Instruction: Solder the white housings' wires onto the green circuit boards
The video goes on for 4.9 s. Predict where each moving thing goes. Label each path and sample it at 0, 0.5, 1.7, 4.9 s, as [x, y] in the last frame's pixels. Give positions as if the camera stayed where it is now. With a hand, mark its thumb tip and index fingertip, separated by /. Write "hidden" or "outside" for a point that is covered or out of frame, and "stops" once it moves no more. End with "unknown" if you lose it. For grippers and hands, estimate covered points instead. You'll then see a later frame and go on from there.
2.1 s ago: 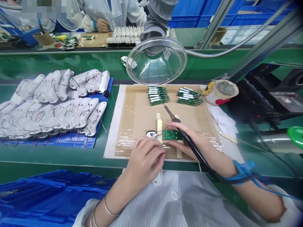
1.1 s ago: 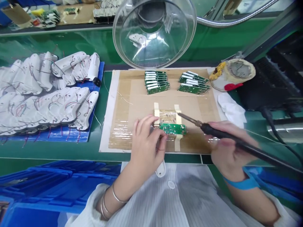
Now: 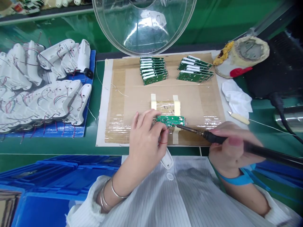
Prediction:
black soldering iron: [228, 143] [227, 143] [220, 141] [225, 84]
left hand: [165, 129]/[165, 131] [154, 145]/[159, 144] [163, 128]/[163, 131] unknown
right hand: [229, 135]/[212, 133] [227, 134]/[210, 133] [211, 135]/[202, 133] [207, 80]/[206, 64]

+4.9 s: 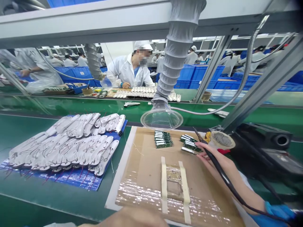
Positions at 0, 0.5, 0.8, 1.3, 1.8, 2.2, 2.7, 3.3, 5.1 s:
black soldering iron: [213, 160] [204, 178] [199, 180] [191, 188] [190, 193] [193, 191] [195, 190] [217, 182] [233, 165]
green circuit board: [189, 151] [178, 182] [178, 182] [176, 186] stops
white housing with wires: [100, 151] [100, 151] [100, 151] [100, 150] [142, 196] [148, 202] [151, 208] [153, 216] [153, 214]
right hand: [200, 155]/[197, 144] [192, 183]/[186, 165] [186, 179]/[182, 163] [182, 193]/[175, 172] [180, 197]/[174, 175] [179, 193]/[177, 172] [184, 189]/[180, 171] [216, 176]/[205, 174] [223, 162]/[219, 149]

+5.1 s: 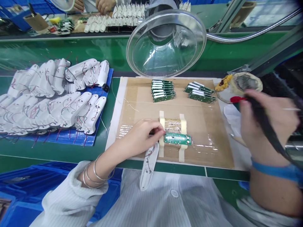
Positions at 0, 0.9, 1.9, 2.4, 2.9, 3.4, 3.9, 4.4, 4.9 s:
black soldering iron: [259, 115] [197, 151] [223, 138] [212, 144] [218, 143] [216, 144] [207, 142] [214, 143] [209, 145]
white housing with wires: [149, 163] hidden [135, 127] [136, 126] [136, 126] [136, 123] stops
left hand: [163, 131]/[163, 135] [165, 149]/[164, 151] [160, 135]/[160, 136] [160, 135]/[160, 137] [158, 137]/[162, 137] [161, 133]/[162, 134] [159, 134]/[160, 135] [160, 134]/[160, 135] [161, 137]/[160, 136]
right hand: [244, 113]/[247, 96] [172, 152]/[181, 134] [217, 129]/[207, 132] [194, 140]/[190, 139] [216, 134]/[207, 138] [215, 135]/[205, 139] [198, 135]/[193, 138] [212, 135]/[203, 139] [204, 137]/[197, 140]

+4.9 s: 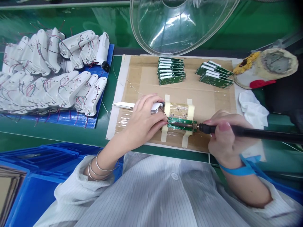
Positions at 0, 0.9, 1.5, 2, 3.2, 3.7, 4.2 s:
black soldering iron: [223, 130] [222, 136] [202, 146] [201, 150] [245, 154] outside [257, 150]
white housing with wires: [139, 106] [140, 106] [171, 144] [177, 149] stops
left hand: [166, 121]/[165, 121] [162, 119]/[162, 120] [171, 163]/[180, 145] [181, 146]/[177, 144] [176, 131]/[175, 133] [178, 141]/[181, 143] [179, 132]/[177, 133]
right hand: [218, 121]/[207, 125] [199, 134]/[203, 121] [176, 162]/[186, 126] [174, 163]/[185, 128] [239, 147]/[228, 141] [285, 100]/outside [257, 142]/[236, 137]

